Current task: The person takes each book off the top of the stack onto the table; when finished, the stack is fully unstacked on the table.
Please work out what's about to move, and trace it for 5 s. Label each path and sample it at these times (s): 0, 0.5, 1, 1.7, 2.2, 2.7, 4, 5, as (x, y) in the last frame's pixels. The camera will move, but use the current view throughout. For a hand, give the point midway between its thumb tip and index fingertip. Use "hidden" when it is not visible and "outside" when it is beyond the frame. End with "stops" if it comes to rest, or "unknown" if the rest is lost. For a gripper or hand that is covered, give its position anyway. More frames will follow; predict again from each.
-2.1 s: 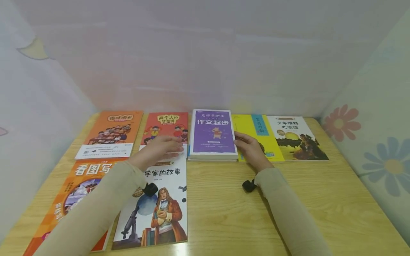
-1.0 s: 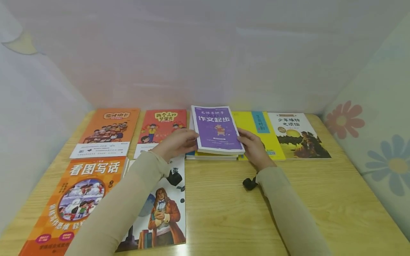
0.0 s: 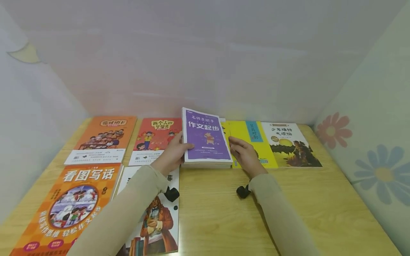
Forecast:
purple book with a pig on the cover: (206, 137) (188, 150) (193, 179) (212, 210) (210, 206) stops
small yellow cartoon book: hidden (212, 145) (212, 145) (212, 145) (212, 145) (212, 145) (209, 141) (224, 141)
left hand: (186, 136) (163, 150) (165, 179) (185, 211) (183, 214) (171, 204) (174, 158) unknown
right hand: (225, 141) (221, 142) (220, 141) (220, 142) (220, 142) (220, 142) (221, 143) (238, 142)

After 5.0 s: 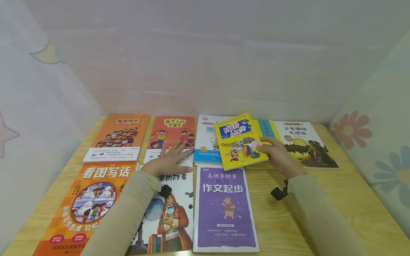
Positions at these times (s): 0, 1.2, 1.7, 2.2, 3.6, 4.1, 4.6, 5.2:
small yellow cartoon book: (241, 142) (285, 207) (276, 221) stops
white and blue book marked 400: (214, 139) (214, 139) (214, 139) (214, 139) (214, 139) (221, 140) stops
right hand: (252, 142) (298, 206) (292, 199) (255, 168) (230, 160) (233, 153) (238, 146) (240, 144)

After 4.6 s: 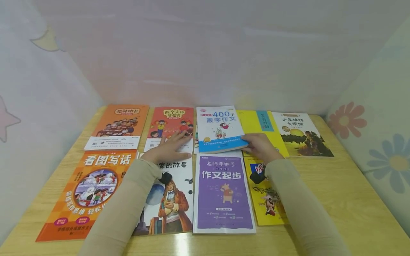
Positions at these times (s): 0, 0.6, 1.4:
white and blue book marked 400: (220, 129) (222, 128) (276, 133)
right hand: (236, 136) (238, 133) (300, 145)

